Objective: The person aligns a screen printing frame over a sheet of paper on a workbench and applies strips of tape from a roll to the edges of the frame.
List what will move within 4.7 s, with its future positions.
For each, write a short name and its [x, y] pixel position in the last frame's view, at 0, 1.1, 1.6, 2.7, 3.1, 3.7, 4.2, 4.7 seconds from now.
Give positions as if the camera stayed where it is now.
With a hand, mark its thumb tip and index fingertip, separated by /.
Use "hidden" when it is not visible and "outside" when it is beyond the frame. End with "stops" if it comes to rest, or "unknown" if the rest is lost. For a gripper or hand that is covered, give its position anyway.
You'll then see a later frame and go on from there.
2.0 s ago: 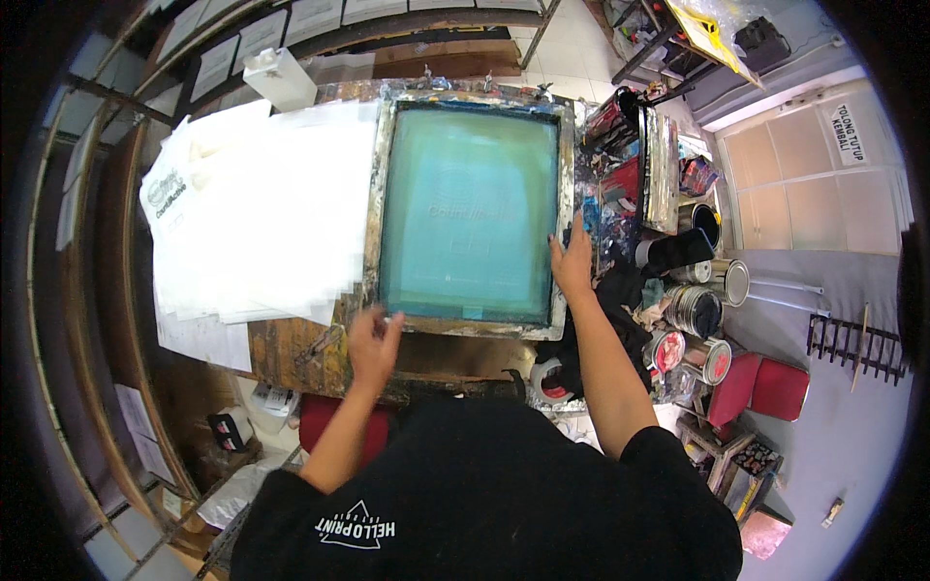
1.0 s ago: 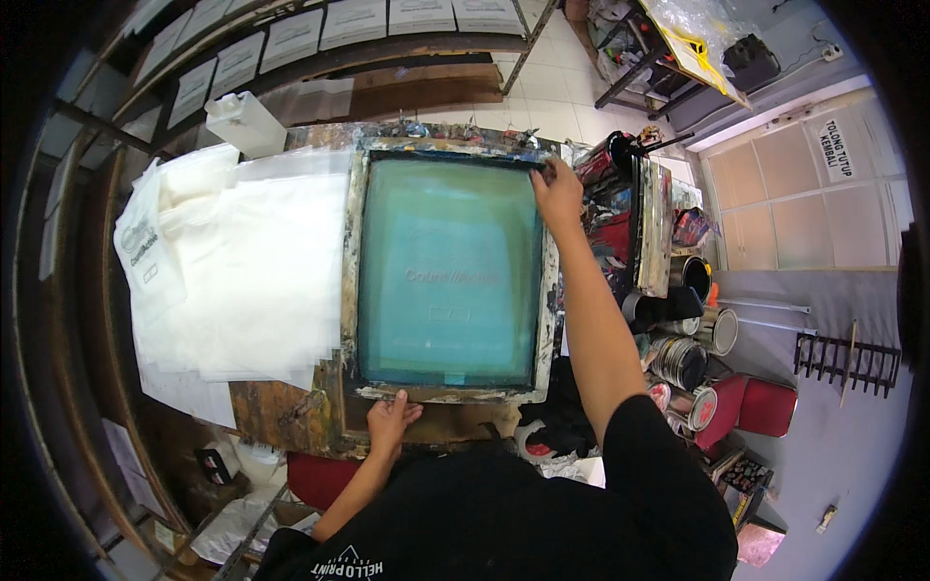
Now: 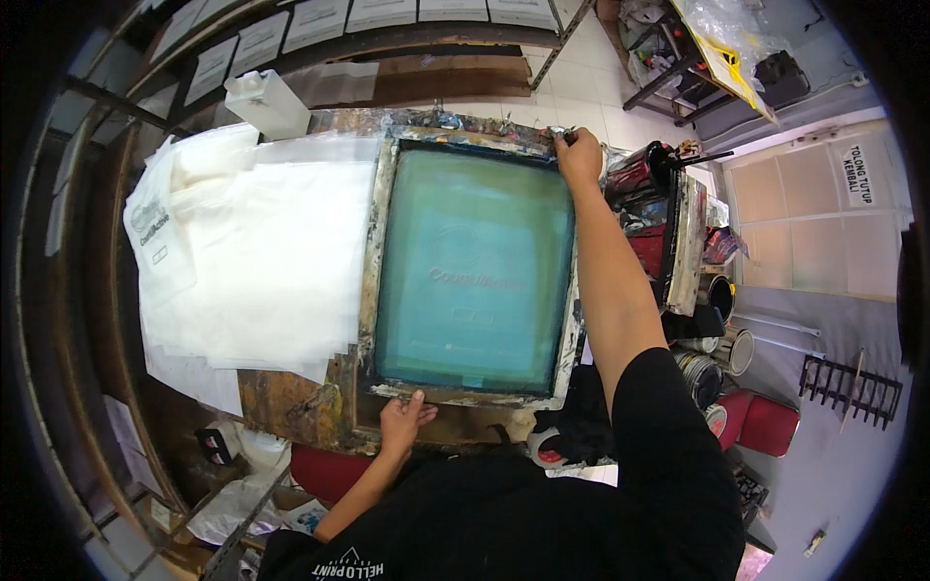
clear tape roll with red core: [548, 449] [536, 419] [569, 426] [590, 424] [584, 435] [574, 435] [575, 434] [582, 426]
red padded chair: [328, 474] [328, 474] [328, 474] [355, 477] [350, 486] [345, 481] [352, 509] [364, 511]
left hand: [416, 391]/[414, 408] [394, 372]/[407, 366] [369, 475]/[367, 476] [347, 450]/[314, 431] [355, 455]/[312, 442] [396, 422]/[380, 395] [420, 465]/[399, 445] [421, 454]/[402, 441]
right hand: [553, 138]/[572, 140] [528, 454]/[534, 440] [602, 434]/[583, 421] [611, 443]/[600, 420] [602, 451]/[593, 432] [592, 455]/[582, 430] [594, 453]/[584, 431] [603, 447]/[594, 424]

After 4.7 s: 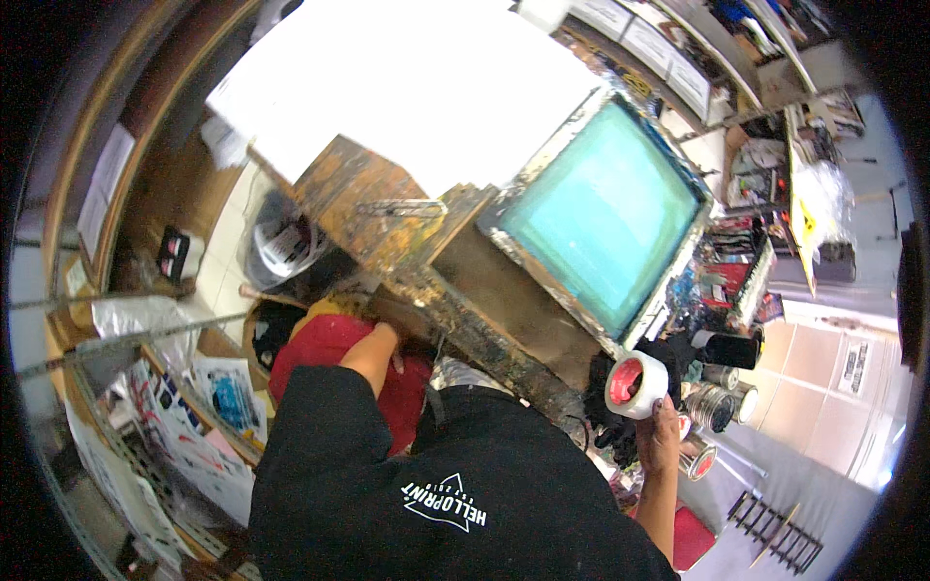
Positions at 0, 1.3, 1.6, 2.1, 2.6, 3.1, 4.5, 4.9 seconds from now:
clear tape roll with red core: [635, 385] [596, 300] [597, 314] [581, 301] [550, 326] [498, 321] [500, 295] [516, 286]
red padded chair: [349, 375] [329, 384] [331, 377] hidden hidden hidden hidden hidden
left hand: [418, 365]/[400, 344] [356, 367]/[344, 361] [353, 366]/[343, 360] [340, 365]/[334, 360] unknown
right hand: [659, 403]/[649, 385] [608, 323]/[596, 318] [608, 338]/[595, 331] [585, 337]/[580, 318] [537, 362]/[542, 343] [483, 361]/[492, 339] [491, 340]/[528, 303] [511, 333]/[539, 305]

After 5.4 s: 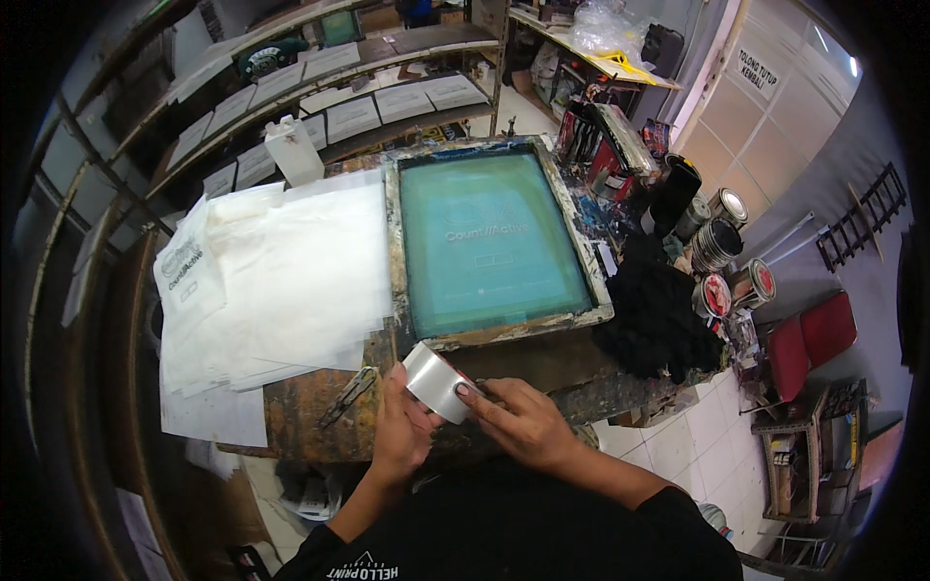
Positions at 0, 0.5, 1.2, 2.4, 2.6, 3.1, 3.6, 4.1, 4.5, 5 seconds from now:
clear tape roll with red core: [439, 383] [448, 390] [459, 397] [475, 404] [474, 400] [465, 403] [458, 404] [452, 402] [460, 408] [465, 392]
left hand: [392, 366]/[424, 359] [412, 380]/[466, 373] [409, 380]/[461, 374] [427, 381]/[485, 390] [426, 376]/[482, 385] [418, 380]/[474, 390] [412, 382]/[469, 389] [405, 384]/[463, 391] [417, 379]/[465, 388] [406, 369]/[472, 377]
right hand: [478, 424]/[461, 389] [479, 431]/[469, 392] [489, 434]/[474, 392] [501, 447]/[500, 390] [498, 442]/[502, 382] [492, 443]/[495, 388] [507, 419]/[482, 381] [496, 398]/[487, 383] [505, 419]/[502, 404] [501, 409]/[494, 386]

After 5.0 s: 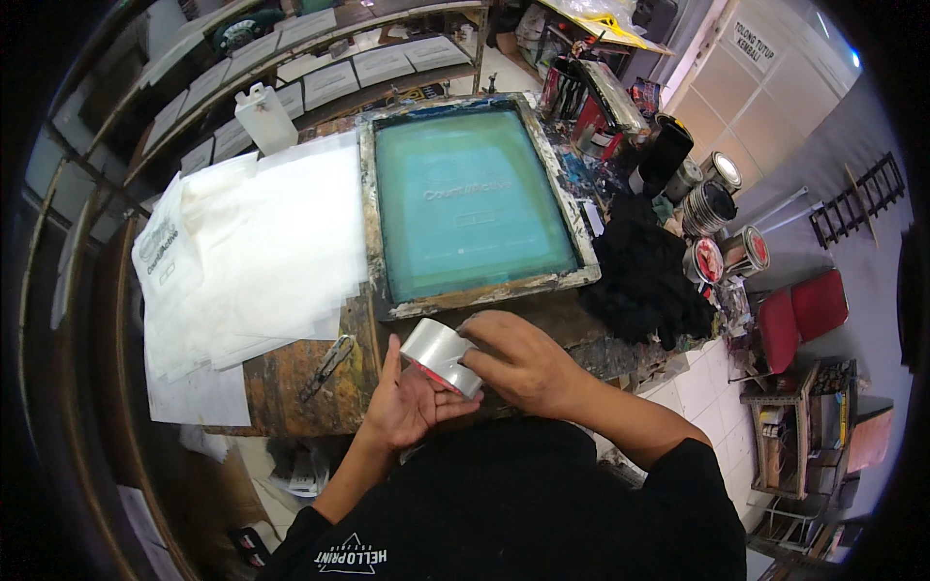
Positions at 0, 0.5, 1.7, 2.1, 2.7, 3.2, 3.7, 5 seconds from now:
clear tape roll with red core: [443, 359] [455, 370] [632, 314] [636, 263] [662, 384] [657, 436] [692, 458] [615, 352]
strip of clear tape: hidden hidden [479, 320] [491, 284] [340, 521] [333, 554] [348, 552] [334, 532]
left hand: [382, 336]/[452, 343] [470, 395]/[440, 345] [363, 315]/[362, 321] [371, 299]/[371, 304] [100, 446]/[100, 430] [102, 465]/[99, 454] [100, 439]/[100, 430] [110, 424]/[107, 407]
right hand: [481, 378]/[472, 352] [478, 387]/[463, 368] [637, 316]/[638, 308] [614, 269]/[633, 249] [612, 452]/[619, 451] outside/[637, 524] [647, 546]/[680, 506] [581, 540]/[571, 536]

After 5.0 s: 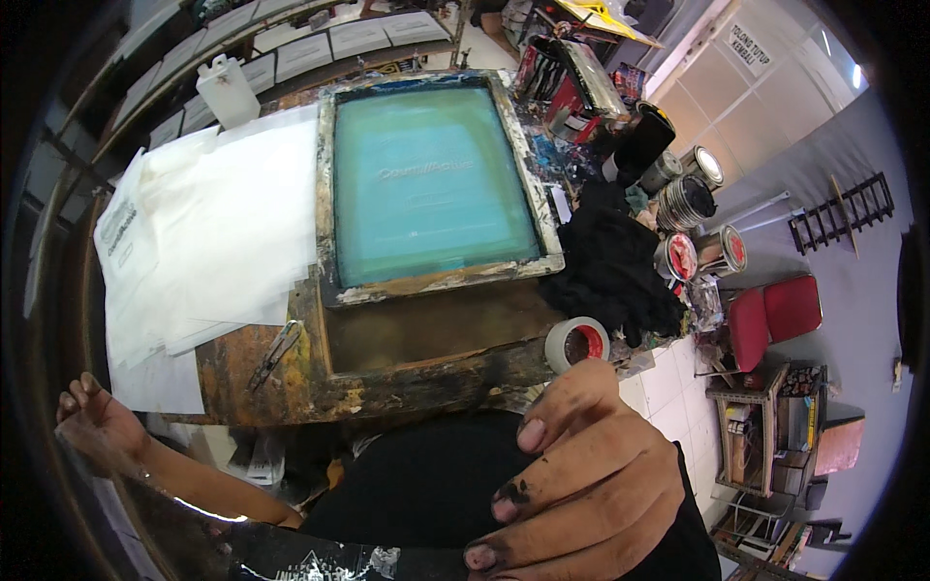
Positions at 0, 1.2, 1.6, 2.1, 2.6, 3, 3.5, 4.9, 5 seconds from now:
strip of clear tape: [269, 545] [442, 274] [444, 276] [442, 275] [440, 272] [435, 269] [439, 275] stops
left hand: [68, 427]/[64, 410] [330, 280]/[325, 287] [333, 277]/[323, 285] [338, 285]/[327, 290] [338, 279]/[328, 283] [329, 271]/[318, 277] [338, 283]/[327, 291] [341, 284]/[335, 283] [342, 284]/[336, 283]
right hand: outside [560, 254]/[568, 259] [558, 253]/[566, 260] [547, 255]/[560, 262] [544, 255]/[558, 261] [558, 237]/[577, 249] [548, 254]/[565, 259] [541, 254]/[555, 255] [542, 254]/[556, 254]

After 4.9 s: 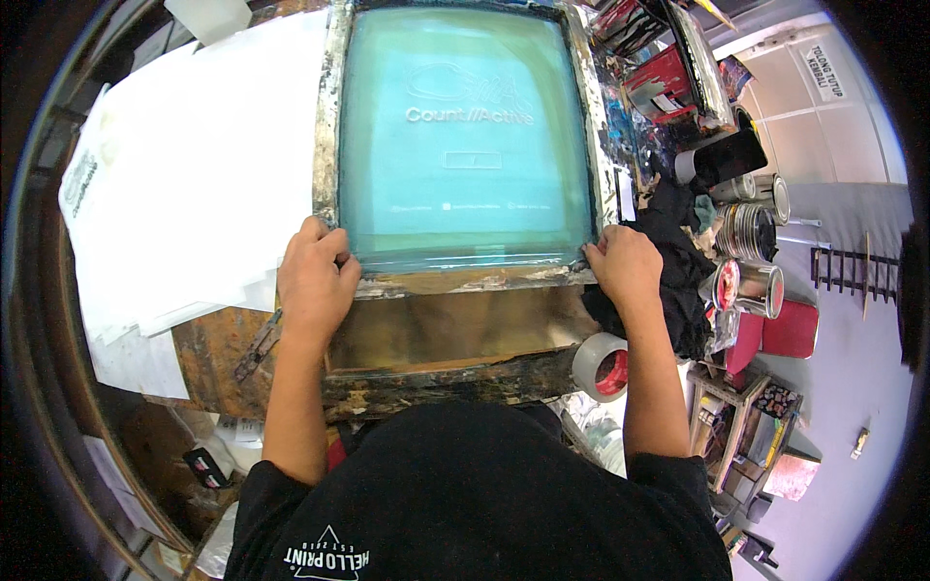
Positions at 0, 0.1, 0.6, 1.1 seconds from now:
strip of clear tape: [469, 261] [470, 262] [473, 249] [474, 237]
left hand: [345, 260]/[337, 259] [346, 259]/[338, 258] [347, 248]/[343, 237] [348, 235]/[343, 224]
right hand: [591, 248]/[605, 251] [590, 247]/[605, 250] [597, 234]/[607, 231] [593, 217]/[597, 210]

